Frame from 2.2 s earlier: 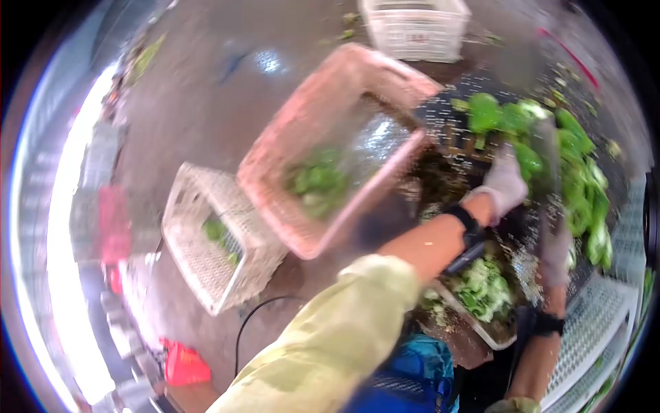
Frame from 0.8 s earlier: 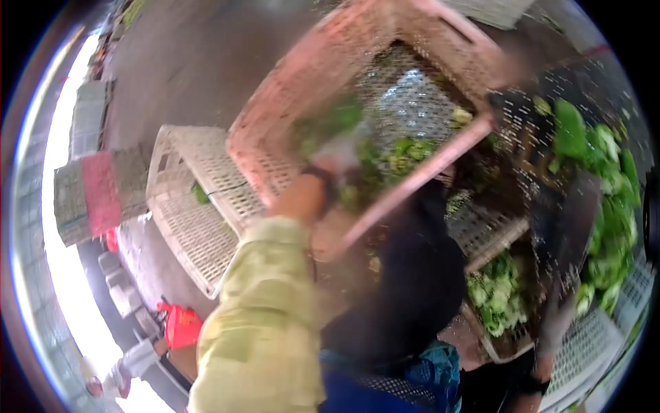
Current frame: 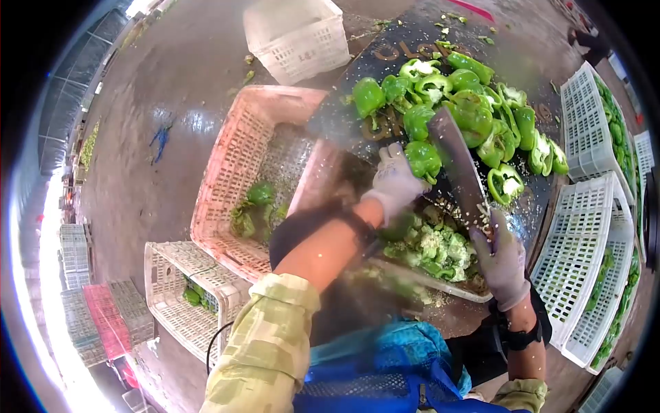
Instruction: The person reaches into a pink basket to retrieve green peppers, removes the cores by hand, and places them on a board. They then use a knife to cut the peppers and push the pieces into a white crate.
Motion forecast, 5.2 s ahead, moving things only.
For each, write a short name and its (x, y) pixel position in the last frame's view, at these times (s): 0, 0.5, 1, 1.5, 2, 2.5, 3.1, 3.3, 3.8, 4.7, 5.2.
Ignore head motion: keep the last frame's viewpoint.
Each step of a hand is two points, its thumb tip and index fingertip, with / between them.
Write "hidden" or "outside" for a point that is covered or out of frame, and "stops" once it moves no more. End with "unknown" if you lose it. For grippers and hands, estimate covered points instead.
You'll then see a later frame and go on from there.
cleaver with wooden handle: (461, 170) (444, 174) (434, 152) (405, 154) (402, 167) (441, 158) (475, 142) (472, 142) (409, 135) (520, 205) (520, 205)
small green pepper: (423, 160) (417, 162) (409, 137) (428, 163) stops
bunch of large green pepper pieces: hidden hidden hidden hidden hidden hidden hidden (262, 227) (239, 202) (477, 233) (498, 241)
left hand: (426, 185)/(397, 148) (408, 184)/(393, 152) (408, 158)/(388, 127) (258, 120)/(266, 114) (240, 212)/(233, 204) (253, 207)/(257, 208) (263, 225)/(261, 217) (279, 230)/(278, 223) (243, 206)/(242, 193) (472, 270)/(483, 224) (463, 283)/(498, 294)
right hand: (476, 231)/(486, 215) (459, 222)/(469, 211) (450, 196)/(459, 183) (417, 196)/(422, 176) (410, 197)/(410, 182) (455, 194)/(461, 174) (468, 181)/(474, 166) (466, 183)/(473, 169) (413, 175)/(420, 166) (513, 252)/(523, 227) (513, 261)/(494, 239)

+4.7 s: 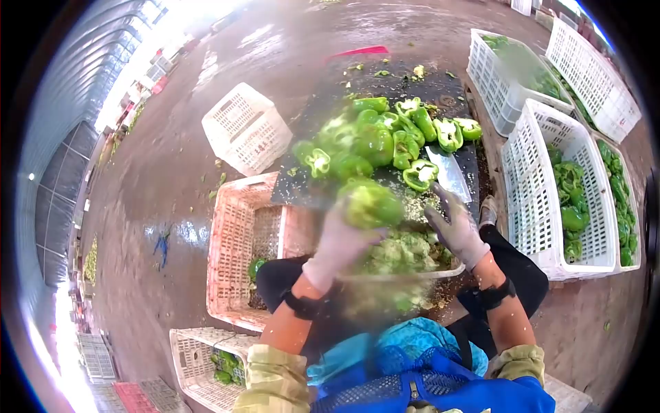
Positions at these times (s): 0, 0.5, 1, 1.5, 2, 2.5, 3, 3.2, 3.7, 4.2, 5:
bunch of large green pepper pieces: (371, 204) (405, 206) (384, 206) (374, 206) (378, 224) (378, 212) (373, 210) (340, 199) (362, 211) (373, 226) (365, 207)
left hand: (383, 230)/(374, 197) (395, 248)/(426, 242) (357, 188)/(384, 186) (351, 187)/(373, 181) (361, 205)/(384, 198) (358, 193)/(366, 187) (356, 196)/(340, 190) (322, 187)/(326, 180) (335, 189)/(364, 181) (355, 203)/(372, 195) (338, 187)/(364, 182)
right hand: (434, 211)/(435, 190) (430, 216)/(409, 210) (410, 203)/(390, 203) (389, 234)/(391, 198) (390, 245)/(381, 227) (380, 235)/(385, 209) (395, 227)/(404, 205) (410, 229)/(422, 210) (374, 220)/(384, 174) (396, 220)/(394, 187) (367, 219)/(379, 188)

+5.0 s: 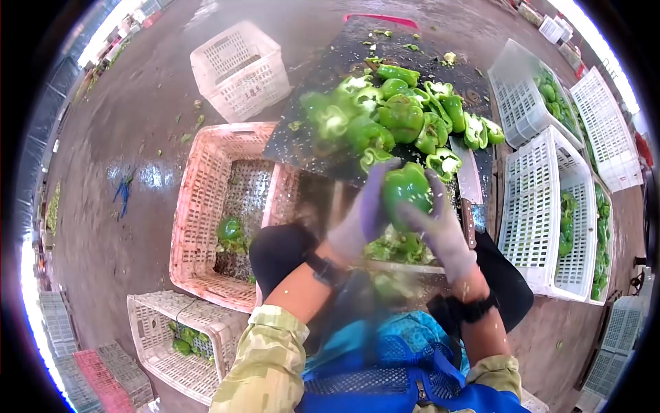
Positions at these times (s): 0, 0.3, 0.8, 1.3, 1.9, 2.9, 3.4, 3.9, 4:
bunch of large green pepper pieces: (407, 193) (420, 198) (407, 201) (413, 198) (435, 196) (435, 215) (482, 199) hidden hidden
left hand: (384, 163)/(409, 163) (383, 167)/(408, 172) (392, 207)/(382, 188) (391, 210)/(381, 197) (422, 219)/(416, 198) (427, 258)/(446, 260) (419, 240)/(431, 239) (376, 180)/(372, 164) (358, 176)/(352, 159)
right hand: (408, 209)/(425, 174) (448, 204)/(436, 180) (425, 219)/(432, 202) (420, 228)/(428, 206) (472, 199)/(449, 186) (452, 207)/(439, 197) (515, 202)/(508, 196) (470, 210)/(473, 189) (440, 212)/(444, 191)

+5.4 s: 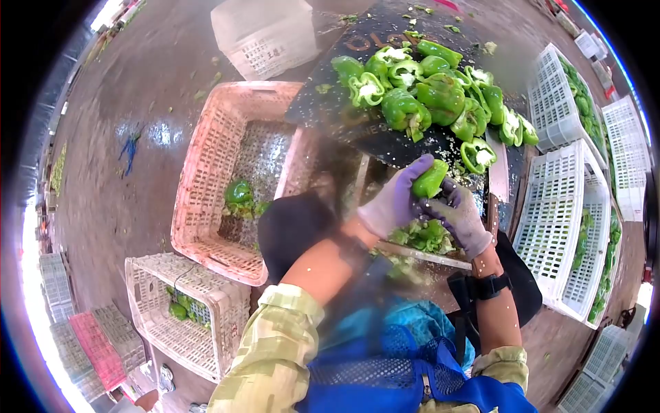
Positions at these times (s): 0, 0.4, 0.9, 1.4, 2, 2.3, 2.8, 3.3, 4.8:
small green pepper: (430, 179) (425, 168) (459, 191) (454, 211) (477, 208) (433, 210) hidden hidden hidden
green pepper half: (477, 156) (477, 156) (477, 156) (477, 156) (477, 156) (477, 156) (477, 156) (465, 159) (400, 164)
left hand: (426, 154)/(443, 165) (432, 166)/(420, 147) (455, 204)/(454, 180) (454, 209)/(455, 194) (417, 180)/(417, 171) (440, 196)/(447, 182) (416, 167)/(418, 164) (418, 160)/(423, 163) (392, 147)/(395, 132)
right hand: (424, 202)/(423, 183) (442, 213)/(449, 200) (478, 198)/(469, 184) (465, 219)/(464, 206) (485, 218)/(489, 198) (448, 208)/(446, 202) (573, 204)/(570, 186) (466, 179)/(465, 163) (490, 167)/(494, 157)

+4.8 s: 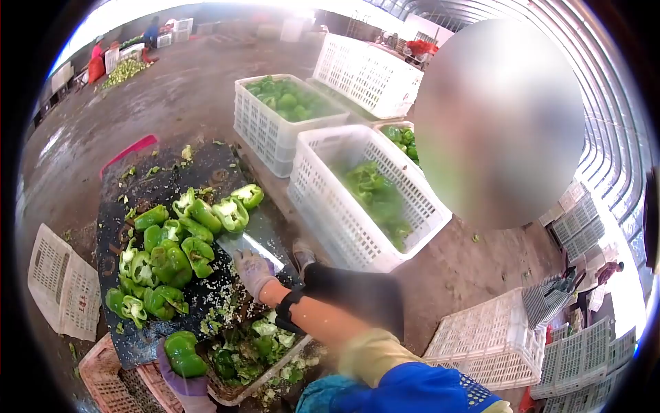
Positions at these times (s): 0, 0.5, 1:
green pepper half: (185, 353) (170, 351) (161, 354)
left hand: (169, 353)/(162, 339) (147, 344)/(152, 334) (139, 348)/(145, 338)
right hand: (244, 264)/(240, 254) (242, 319)/(228, 316) (223, 339)/(211, 336)

